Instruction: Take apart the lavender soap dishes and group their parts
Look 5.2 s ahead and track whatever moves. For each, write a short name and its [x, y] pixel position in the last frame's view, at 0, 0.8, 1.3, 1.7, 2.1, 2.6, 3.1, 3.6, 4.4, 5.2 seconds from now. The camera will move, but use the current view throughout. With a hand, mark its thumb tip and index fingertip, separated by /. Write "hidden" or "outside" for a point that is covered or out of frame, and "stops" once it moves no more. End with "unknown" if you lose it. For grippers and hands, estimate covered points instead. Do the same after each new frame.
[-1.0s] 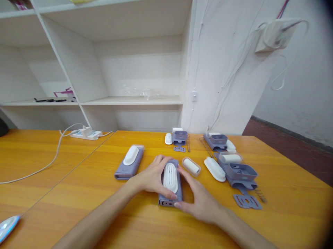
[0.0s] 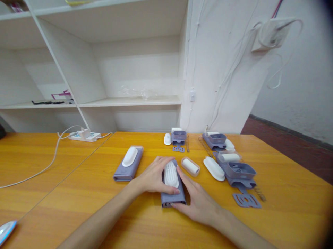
lavender soap dish sleeve: [173, 187] [177, 177] [179, 170] [176, 157] [177, 149] [175, 144] [158, 137] [167, 162] [168, 166] [168, 166]
white oval brush: [171, 176] [159, 162] [155, 166] [150, 165] stops
lavender base cup: [172, 204] [184, 195] [196, 184] [174, 180] [176, 169] [180, 165] [184, 185] [204, 175] [183, 165] [183, 182]
metal coil spring: hidden hidden hidden hidden hidden hidden [172, 165] [199, 153] [165, 140] [158, 127]
lavender slotted plate: hidden hidden hidden hidden hidden hidden [158, 152] [196, 133] [155, 131] [157, 111]
left hand: [177, 194]/[176, 159] [167, 169]/[157, 150] [165, 172]/[159, 147] [177, 164]/[176, 157] [174, 150]/[175, 147] [178, 142]/[175, 138] [157, 131]/[158, 134] [171, 155]/[164, 148] [181, 144]/[178, 144] [163, 135]/[164, 130]
right hand: [176, 205]/[178, 167] [180, 194]/[182, 166] [189, 183]/[191, 162] [192, 163]/[191, 155] [174, 166]/[173, 160] [179, 164]/[177, 161] [182, 191]/[180, 182] [202, 179]/[203, 170] [182, 165]/[181, 162] [181, 190]/[183, 183]

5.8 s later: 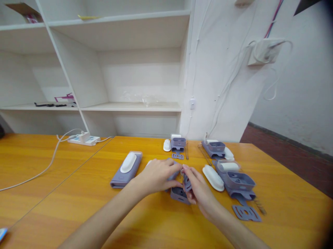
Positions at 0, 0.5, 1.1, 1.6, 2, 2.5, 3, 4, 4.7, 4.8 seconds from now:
lavender soap dish sleeve: [167, 174] [167, 174] [167, 174] [167, 174] [167, 174] [171, 167] [148, 141] [145, 144] stops
metal coil spring: [155, 160] [151, 183] [146, 188] [151, 181] stops
lavender slotted plate: [187, 182] [196, 168] [195, 183] [190, 184] stops
left hand: [182, 185]/[183, 172] [175, 164]/[176, 175] [158, 162]/[155, 162] [153, 170]/[151, 165] [159, 163]/[156, 160] [176, 164]/[167, 155] [154, 138]/[146, 136] [146, 142]/[141, 141] stops
right hand: [185, 165]/[182, 173] [192, 170]/[190, 160] [191, 182]/[190, 168] [188, 171]/[187, 165] [186, 168]/[185, 165] [187, 168]/[187, 166] [187, 168]/[187, 166] [189, 170]/[189, 168] stops

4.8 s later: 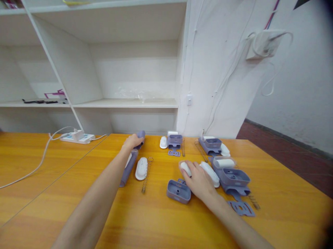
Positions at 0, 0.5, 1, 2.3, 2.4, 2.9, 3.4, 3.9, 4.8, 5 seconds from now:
lavender base cup: [179, 192] [179, 192] [179, 192] [179, 189] [179, 184] [166, 161] [140, 140] hidden hidden [139, 137]
metal coil spring: [146, 180] [146, 180] [146, 180] [146, 180] [146, 180] [146, 180] [146, 180] [146, 180] [152, 132] [151, 137]
white roller with clear cover: [185, 169] [186, 169] [185, 166] [144, 134] [142, 132] stops
left hand: [143, 139]/[138, 140] [141, 140]/[135, 139] [150, 146]/[142, 136] unknown
right hand: [185, 169]/[184, 165] [185, 169]/[184, 165] [186, 170]/[186, 160] [185, 197]/[178, 181] [185, 192]/[178, 176] [178, 177]/[177, 158] [186, 182]/[182, 167] [187, 183]/[184, 168] stops

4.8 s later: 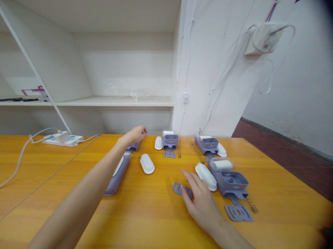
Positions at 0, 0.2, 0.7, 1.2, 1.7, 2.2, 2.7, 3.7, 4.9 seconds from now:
white oval brush: [147, 163] [147, 163] [147, 163] [147, 163] [147, 163] [143, 170] [113, 126] [120, 143] [118, 143]
metal coil spring: [145, 133] [144, 138] [143, 140] [142, 142] stops
lavender slotted plate: [182, 190] [182, 190] [182, 190] [182, 190] [182, 190] [180, 190] [179, 189] [179, 188] [171, 176]
lavender soap dish with white brush: [118, 174] [118, 174] [118, 174] [118, 174] [118, 174] [118, 174] [118, 174] [118, 174] [160, 237]
left hand: [146, 135]/[146, 134] [146, 136]/[146, 131] [147, 143]/[148, 140] [136, 140]/[137, 141] [155, 154]/[146, 147] [151, 169]/[148, 156] [117, 133]/[113, 125] [121, 142]/[117, 141] [167, 195]/[172, 181]
right hand: [185, 187]/[182, 171] [186, 187]/[182, 172] [185, 188]/[180, 175] [185, 188]/[180, 175] [185, 188]/[180, 175] [183, 193]/[179, 183] [181, 194]/[177, 187] [183, 193]/[179, 190] [186, 242]/[178, 216]

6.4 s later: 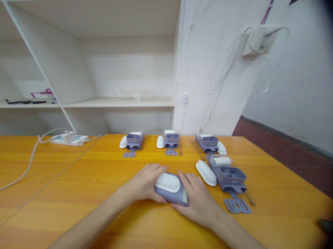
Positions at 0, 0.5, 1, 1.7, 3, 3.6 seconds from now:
lavender soap dish with white brush: [171, 188] [164, 168] [159, 163] [159, 166] [158, 170] [157, 170]
clear plastic cap: [185, 195] [176, 170] [178, 164] hidden hidden hidden
left hand: [165, 204]/[170, 170] [159, 181]/[160, 159] [157, 175]/[155, 155] [156, 180]/[156, 158] [152, 184]/[154, 158] [152, 186]/[154, 160]
right hand: [177, 203]/[176, 173] [170, 182]/[171, 159] [175, 167]/[181, 155] [167, 178]/[167, 157] [164, 185]/[170, 167] [164, 184]/[171, 168]

